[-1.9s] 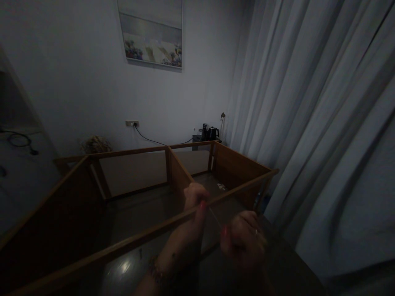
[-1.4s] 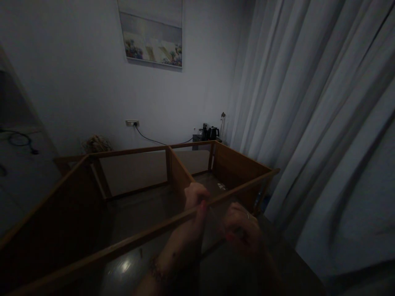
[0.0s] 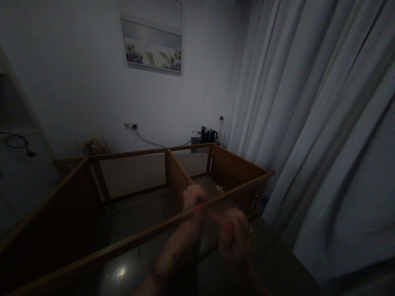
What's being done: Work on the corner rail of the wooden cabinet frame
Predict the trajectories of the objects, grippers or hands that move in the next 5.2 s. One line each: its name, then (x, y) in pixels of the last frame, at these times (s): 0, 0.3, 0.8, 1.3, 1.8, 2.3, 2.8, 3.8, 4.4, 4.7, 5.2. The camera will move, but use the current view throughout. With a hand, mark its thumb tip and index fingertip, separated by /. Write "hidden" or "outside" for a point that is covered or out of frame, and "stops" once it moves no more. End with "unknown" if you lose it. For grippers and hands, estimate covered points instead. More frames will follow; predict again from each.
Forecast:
left hand: (198, 206)/(207, 205) (198, 204)/(206, 205) (199, 204)/(206, 205) (199, 202)/(207, 206) (199, 204)/(206, 205) (197, 202)/(207, 204) (198, 202)/(207, 204) (200, 205)/(207, 205) (200, 204)/(207, 205) (203, 204)/(208, 205) (206, 201)/(208, 205)
right hand: (228, 221)/(214, 221) (226, 229)/(216, 222) (224, 228)/(216, 220) (226, 217)/(222, 240) (221, 220)/(229, 252) (229, 242)/(224, 254) (220, 215)/(211, 249) (221, 235)/(208, 225) (215, 236)/(211, 226) (215, 233)/(208, 226) (216, 238)/(211, 225)

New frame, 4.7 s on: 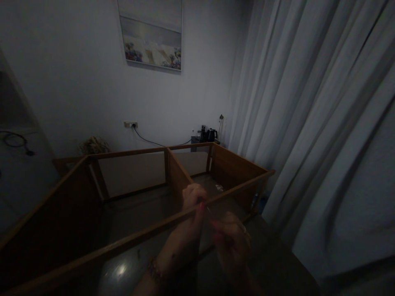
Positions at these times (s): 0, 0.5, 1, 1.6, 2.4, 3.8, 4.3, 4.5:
right hand: (214, 233)/(208, 225) (216, 237)/(211, 224) (220, 222)/(216, 231) (223, 227)/(213, 224) (219, 230)/(208, 229) (222, 226)/(218, 238) (225, 230)/(217, 238) (224, 231)/(216, 237)

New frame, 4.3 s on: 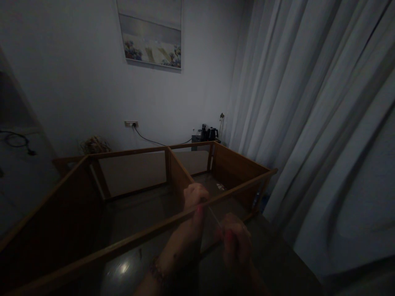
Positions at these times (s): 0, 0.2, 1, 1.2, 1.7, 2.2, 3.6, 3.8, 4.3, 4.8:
left hand: (199, 207)/(208, 207) (198, 203)/(208, 205) (197, 205)/(209, 207) (196, 205)/(209, 207) (198, 205)/(209, 207) (198, 206)/(207, 207) (201, 204)/(208, 205) (201, 202)/(208, 206) (202, 200)/(202, 198) (204, 199)/(201, 200)
right hand: (228, 230)/(219, 238) (227, 231)/(219, 237) (224, 235)/(207, 227) (223, 235)/(207, 227) (227, 232)/(205, 225) (224, 233)/(206, 228) (223, 236)/(210, 228) (222, 237)/(210, 225) (221, 235)/(210, 223) (223, 221)/(221, 233)

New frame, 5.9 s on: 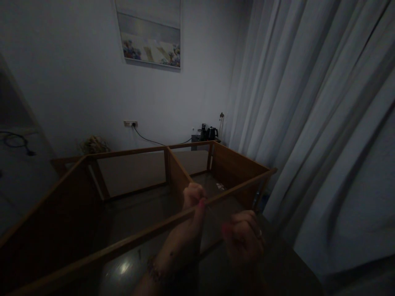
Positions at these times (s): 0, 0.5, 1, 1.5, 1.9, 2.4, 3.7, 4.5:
right hand: (227, 219)/(227, 236) (227, 226)/(221, 229) (216, 243)/(210, 227) (219, 224)/(211, 227) (227, 228)/(216, 221) (222, 220)/(218, 230) (228, 226)/(225, 225) (225, 226)/(222, 236)

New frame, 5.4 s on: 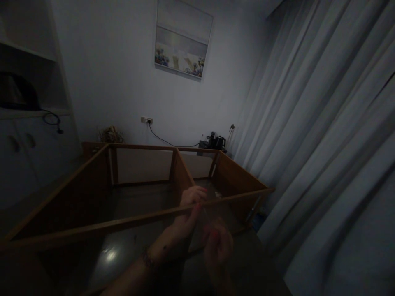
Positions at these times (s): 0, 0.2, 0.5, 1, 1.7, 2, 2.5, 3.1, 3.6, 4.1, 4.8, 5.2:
right hand: (215, 230)/(206, 234) (215, 231)/(205, 231) (216, 231)/(205, 228) (217, 237)/(206, 227) (215, 234)/(206, 229) (216, 233)/(206, 227) (221, 223)/(211, 235) (224, 230)/(205, 211) (211, 220)/(199, 213) (191, 213)/(185, 210) (218, 231)/(211, 212) (217, 228)/(213, 238)

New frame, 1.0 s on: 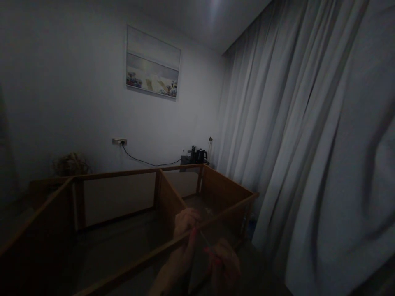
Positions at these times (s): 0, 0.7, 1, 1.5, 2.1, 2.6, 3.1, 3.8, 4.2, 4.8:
right hand: (219, 261)/(205, 253) (215, 259)/(204, 255) (217, 257)/(204, 252) (219, 243)/(212, 261) (224, 250)/(200, 234) (209, 243)/(194, 238) (187, 241)/(179, 240) (219, 254)/(208, 233) (217, 250)/(215, 264) (218, 250)/(222, 268)

